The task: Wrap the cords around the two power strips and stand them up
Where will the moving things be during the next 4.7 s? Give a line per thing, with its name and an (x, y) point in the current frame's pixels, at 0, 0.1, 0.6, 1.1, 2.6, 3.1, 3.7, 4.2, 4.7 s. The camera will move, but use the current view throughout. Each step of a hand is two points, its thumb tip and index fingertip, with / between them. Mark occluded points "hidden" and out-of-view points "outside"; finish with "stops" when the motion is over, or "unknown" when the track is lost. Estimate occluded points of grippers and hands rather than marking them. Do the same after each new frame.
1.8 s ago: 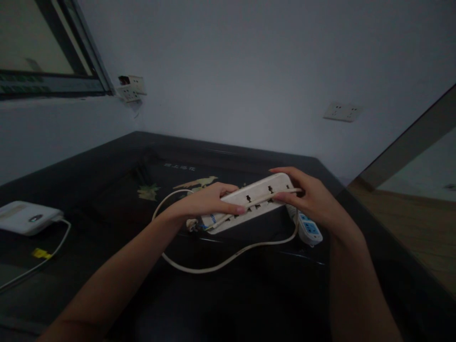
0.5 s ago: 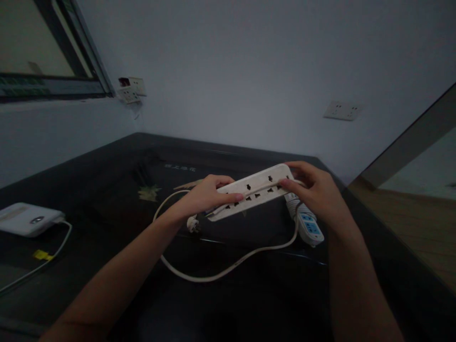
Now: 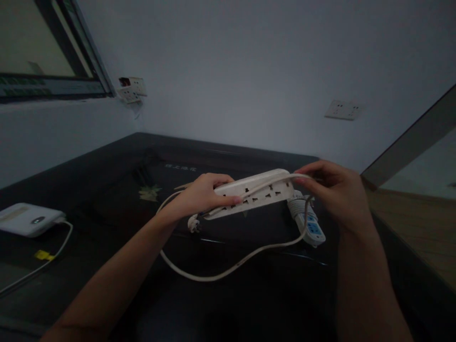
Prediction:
white power strip with cord: (249, 194) (255, 204) (284, 236) (278, 215) (256, 195) stops
left hand: (243, 201)/(236, 197) (247, 212)/(240, 204) (265, 250)/(257, 228) (261, 230)/(251, 216) (251, 208)/(241, 199) (254, 208)/(250, 199) stops
right hand: (293, 179)/(296, 176) (295, 182)/(299, 178) (282, 181)/(271, 192) (293, 174)/(289, 180) (292, 176)/(285, 184) (285, 173)/(280, 182) (286, 179)/(281, 181) (287, 171)/(283, 179) (288, 177)/(286, 176)

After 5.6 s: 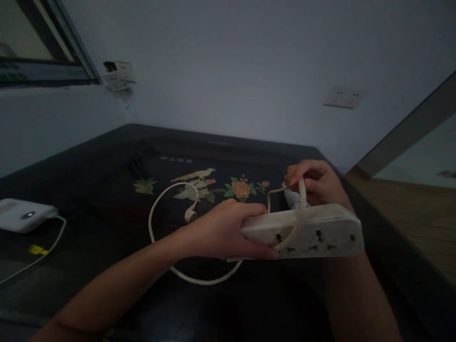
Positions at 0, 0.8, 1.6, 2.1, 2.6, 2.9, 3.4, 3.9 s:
white power strip with cord: (291, 234) (269, 180) (207, 141) (200, 136) (208, 148) (207, 146) (292, 233) (248, 170)
left hand: (278, 261)/(261, 236) (258, 206)/(247, 186) (209, 153)/(200, 154) (203, 148)/(195, 149) (213, 156)/(204, 157) (208, 148)/(211, 148) (266, 294)/(264, 246) (242, 190)/(237, 175)
right hand: (297, 184)/(292, 184) (253, 180)/(252, 183) (245, 182)/(238, 182) (256, 183)/(250, 182) (253, 206)/(244, 206) (257, 199)/(250, 200) (239, 192)/(239, 187) (242, 194)/(243, 190)

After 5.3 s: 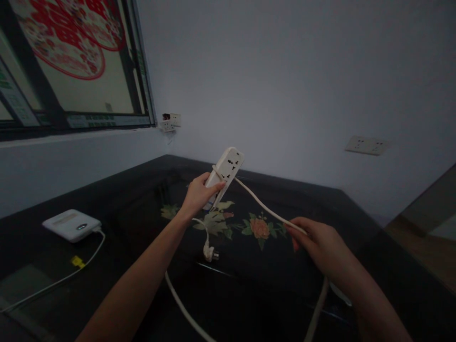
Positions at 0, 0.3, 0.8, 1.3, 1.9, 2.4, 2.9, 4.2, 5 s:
white power strip with cord: (223, 176) (225, 176) (249, 216) (274, 265) (276, 287) (302, 297) (298, 231) (316, 286) (290, 225)
left hand: (224, 183)/(218, 183) (225, 184)/(220, 183) (247, 226)/(241, 220) (261, 275)/(259, 254) (260, 298)/(266, 278) (275, 306)/(272, 276) (290, 260)/(281, 234) (291, 285)/(296, 238) (283, 250)/(281, 206)
right hand: (288, 225)/(287, 236) (303, 215)/(301, 216) (294, 243)/(296, 239) (300, 230)/(304, 237) (287, 242)/(291, 249) (297, 220)/(301, 232) (307, 224)/(315, 232) (311, 220)/(318, 242) (293, 216)/(301, 231)

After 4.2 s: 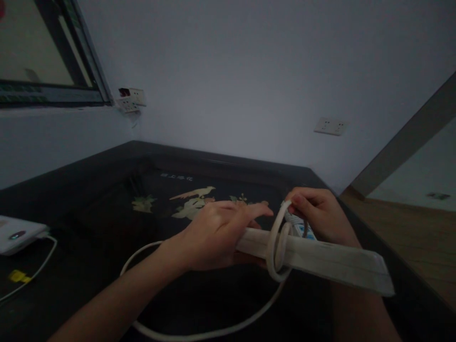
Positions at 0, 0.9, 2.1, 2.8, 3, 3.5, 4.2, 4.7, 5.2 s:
white power strip with cord: (289, 253) (267, 202) (201, 155) (242, 210) (251, 224) (277, 263) (280, 216) (222, 164) (219, 173)
left hand: (267, 256)/(272, 212) (260, 226)/(258, 184) (204, 167)/(191, 150) (237, 222)/(240, 200) (242, 236)/(248, 209) (260, 275)/(268, 245) (273, 243)/(261, 219) (224, 176)/(222, 168) (222, 179)/(219, 178)
right hand: (286, 194)/(291, 214) (270, 193)/(277, 206) (288, 195)/(286, 203) (287, 215)/(278, 209) (285, 215)/(278, 213) (285, 198)/(287, 198) (284, 194)/(290, 200) (276, 192)/(274, 198) (277, 197)/(277, 199)

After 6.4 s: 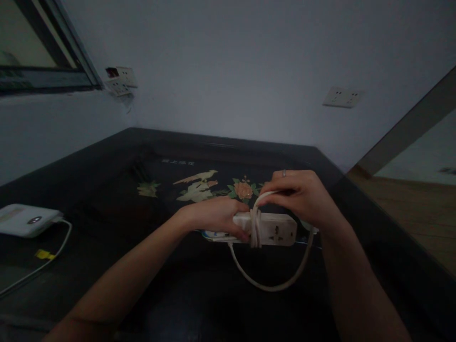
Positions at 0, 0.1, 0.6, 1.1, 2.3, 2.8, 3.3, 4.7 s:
white power strip with cord: (253, 229) (257, 235) (278, 219) (258, 171) (265, 165) (282, 166) (271, 169) (219, 141)
left hand: (247, 243)/(249, 228) (248, 251)/(252, 234) (266, 241)/(266, 212) (253, 191)/(247, 171) (250, 184)/(243, 182) (254, 199)/(245, 192) (247, 189)/(236, 188) (210, 151)/(208, 136)
right hand: (254, 197)/(258, 201) (254, 201)/(256, 203) (259, 185)/(260, 190) (264, 177)/(253, 176) (283, 161)/(264, 175) unknown

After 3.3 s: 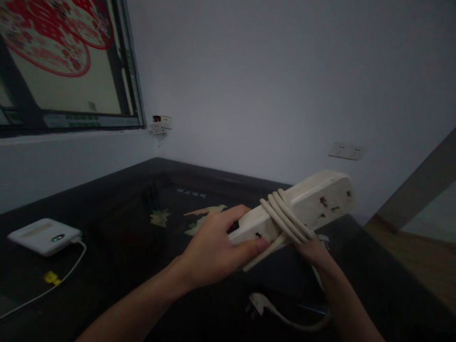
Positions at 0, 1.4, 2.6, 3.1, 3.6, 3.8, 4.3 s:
white power strip with cord: (285, 219) (238, 186) (284, 291) (300, 312) (287, 224) (272, 210) (224, 174)
left hand: (266, 240)/(254, 236) (231, 195)/(229, 179) (270, 296)/(286, 276) (269, 309)/(276, 285) (267, 244)/(259, 206) (259, 227)/(253, 195) (222, 184)/(218, 178)
right hand: (276, 222)/(276, 235) (291, 238)/(286, 239) (304, 242)/(313, 250) (293, 233)/(306, 245) unknown

